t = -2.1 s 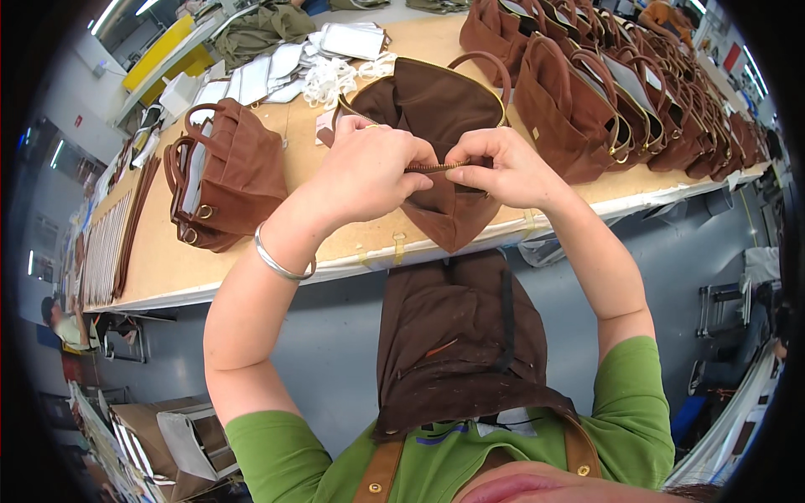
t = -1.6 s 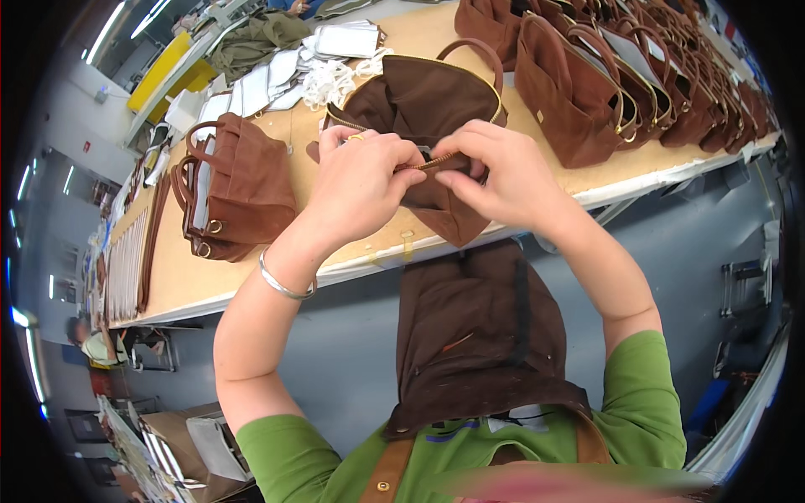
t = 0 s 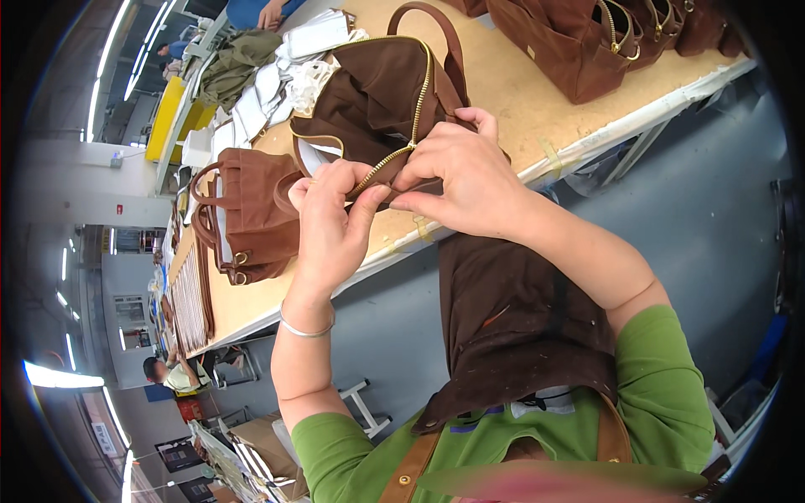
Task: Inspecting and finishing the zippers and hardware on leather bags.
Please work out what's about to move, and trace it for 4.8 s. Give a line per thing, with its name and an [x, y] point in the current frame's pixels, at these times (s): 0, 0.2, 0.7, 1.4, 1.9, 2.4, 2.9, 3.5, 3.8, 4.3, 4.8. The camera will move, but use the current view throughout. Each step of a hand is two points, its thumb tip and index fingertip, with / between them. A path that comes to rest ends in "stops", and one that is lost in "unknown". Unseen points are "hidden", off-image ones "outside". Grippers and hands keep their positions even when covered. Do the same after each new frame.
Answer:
brown leather handbag with gold zipper: [387, 126] [386, 127] [378, 121] [361, 165] [361, 161] [351, 193] [354, 196] [359, 198] [371, 185] [371, 184] [358, 185]
left hand: [384, 188]/[374, 186] [384, 190]/[377, 188] [380, 191]/[376, 181] [363, 227]/[348, 204] [374, 206]/[367, 190] [358, 227]/[355, 212] [360, 226]/[356, 214] [371, 231]/[373, 221] [387, 220]/[389, 209] [396, 231]/[394, 216] [383, 226]/[385, 213]
right hand: [402, 202]/[415, 192] [402, 203]/[412, 195] [404, 195]/[414, 190] [424, 190]/[404, 180] [420, 175]/[407, 163] [406, 197]/[398, 181] [408, 197]/[409, 182] [424, 198]/[424, 184] [432, 191]/[430, 182] [434, 202]/[421, 199] [415, 198]/[412, 196]

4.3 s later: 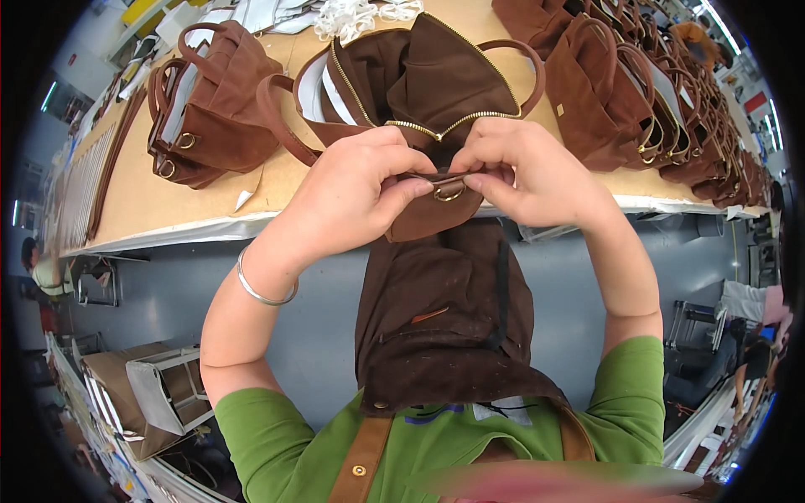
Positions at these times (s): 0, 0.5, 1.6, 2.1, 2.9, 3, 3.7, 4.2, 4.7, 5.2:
left hand: [420, 187]/[427, 171] [425, 174]/[432, 163] [441, 176]/[436, 173] [416, 177]/[417, 167] [399, 175]/[406, 165] [402, 178]/[413, 161] [416, 171]/[414, 172] [425, 187]/[417, 190] [419, 177]/[418, 175] [387, 173]/[385, 139]
right hand: [473, 179]/[462, 169] [475, 165]/[469, 162] [460, 172]/[462, 173] [464, 187]/[463, 175] [465, 190]/[458, 171] [471, 184]/[457, 161] [454, 174]/[451, 168] [438, 189]/[446, 187] [441, 176]/[442, 173] [518, 127]/[513, 108]

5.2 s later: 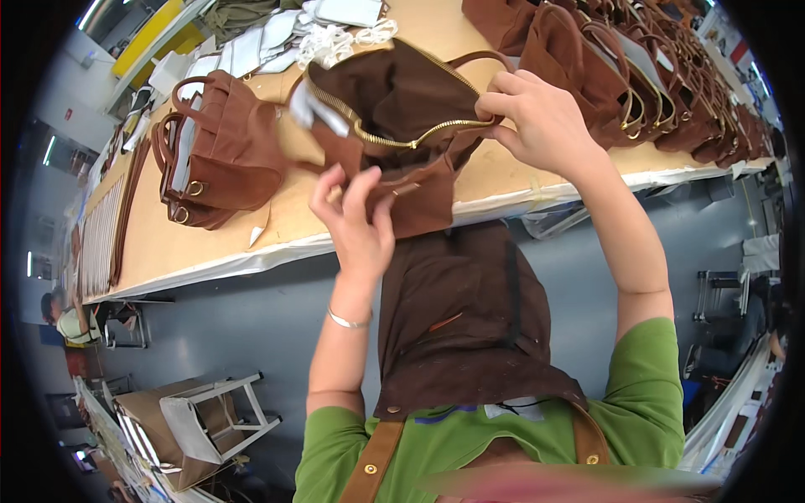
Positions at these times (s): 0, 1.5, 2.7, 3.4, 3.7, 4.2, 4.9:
brown leather handbag with gold zipper: [396, 138] [493, 39] [440, 15] [358, 60] [361, 50] [373, 57] [386, 62]
left hand: [381, 194]/[371, 164] [367, 87]/[376, 75] [303, 63]/[302, 84] [316, 129]/[318, 137] [333, 112]/[335, 107] [334, 121]/[336, 124] [348, 114]/[347, 126]
right hand: [495, 130]/[485, 113] [423, 72]/[419, 62] [425, 82]/[421, 70] [508, 93]/[502, 83] [494, 112]/[498, 98] [503, 118]/[515, 115] [503, 123]/[511, 115]

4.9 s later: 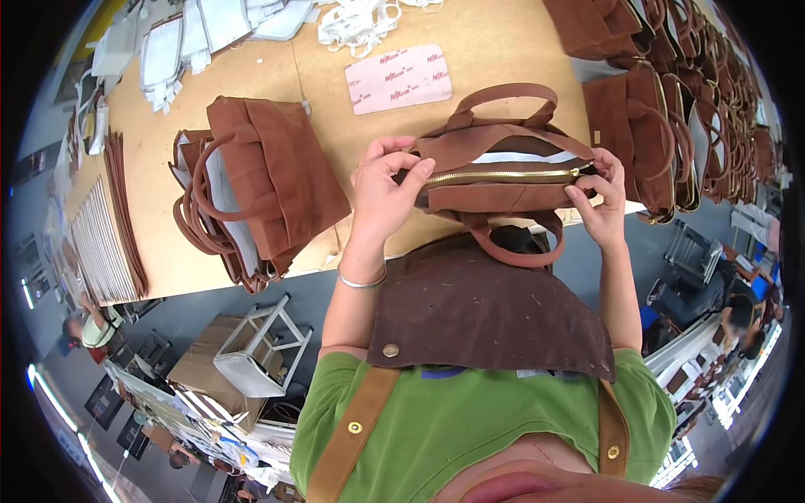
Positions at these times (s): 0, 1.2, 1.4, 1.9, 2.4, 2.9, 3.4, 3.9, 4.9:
brown leather handbag with gold zipper: [501, 172] [473, 164] [477, 162] [485, 163] [486, 154] [508, 157] outside [542, 23] [542, 23]
brown leather handbag with gold zipper: [274, 182] [274, 182] [274, 182] [274, 182] [274, 182] [274, 182] [274, 182] [258, 189] [551, 165]
left hand: [425, 163]/[421, 170] [563, 169]/[569, 161] [558, 170]/[561, 167] [489, 168]/[494, 168] [459, 223]/[463, 196] [444, 190]/[422, 158] [349, 240]/[331, 223] [212, 246]/[184, 238] [485, 210]/[490, 195]
right hand: [566, 191]/[576, 187] [565, 179]/[567, 168] [558, 175]/[555, 169] [566, 188]/[559, 185] [537, 153]/[539, 87] [565, 120]/[566, 81] outside [287, 188]/[275, 154] [589, 228]/[585, 214]

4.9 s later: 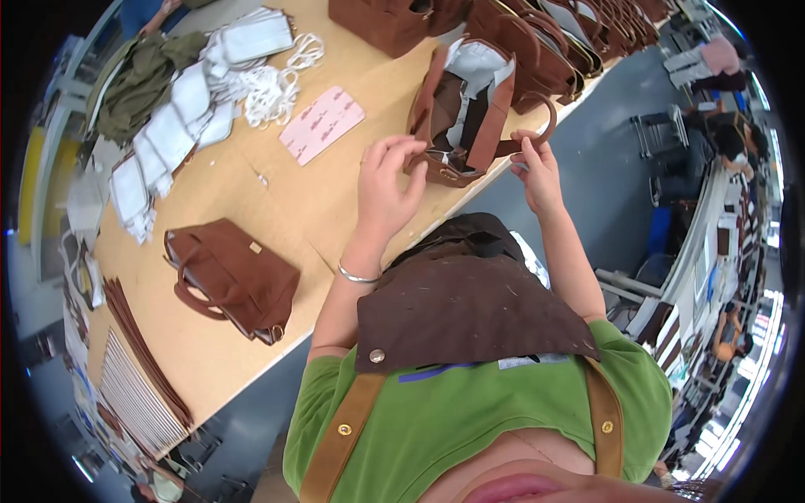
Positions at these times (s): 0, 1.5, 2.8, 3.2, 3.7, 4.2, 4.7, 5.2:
brown leather handbag with gold zipper: [462, 113] [429, 137] [439, 131] [441, 130] [439, 126] [434, 131] stops
left hand: [426, 167]/[421, 152] [430, 145]/[431, 128] [413, 120]/[425, 112] [433, 120]/[429, 114] [470, 161]/[474, 148] [455, 195]/[457, 188] [441, 191]/[438, 183] [434, 171]/[432, 152]
right hand: [526, 137]/[517, 133] [449, 168]/[436, 144] [473, 142]/[461, 125] [480, 135]/[470, 126] [482, 138]/[475, 120] [505, 162]/[494, 160] [496, 162]/[488, 156] [462, 151]/[462, 141]

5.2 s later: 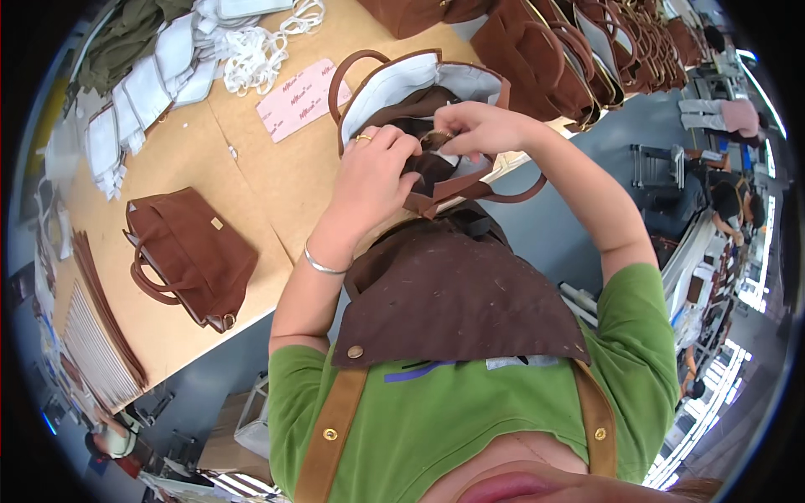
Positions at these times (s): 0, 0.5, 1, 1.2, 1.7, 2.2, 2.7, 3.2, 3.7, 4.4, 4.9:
brown leather handbag with gold zipper: [425, 128] [430, 132] [430, 131] [441, 143] [458, 144] [442, 144] stops
left hand: [413, 176]/[415, 156] [393, 124]/[384, 112] [414, 194]/[416, 184] [431, 174]/[435, 161] [448, 180]/[455, 172] [443, 168]/[441, 155] [450, 166]/[444, 156] [458, 172]/[449, 160] [458, 173]/[448, 163] [459, 178]/[452, 168] [461, 184]/[450, 176]
right hand: [449, 159]/[452, 147] [458, 162]/[453, 156] [457, 190]/[448, 156] [486, 175]/[473, 140] [482, 128]/[482, 119] [490, 135]/[469, 130] [499, 148]/[471, 142] [496, 148]/[469, 137] [506, 154]/[475, 149] [512, 157]/[486, 158] [512, 164]/[490, 162]

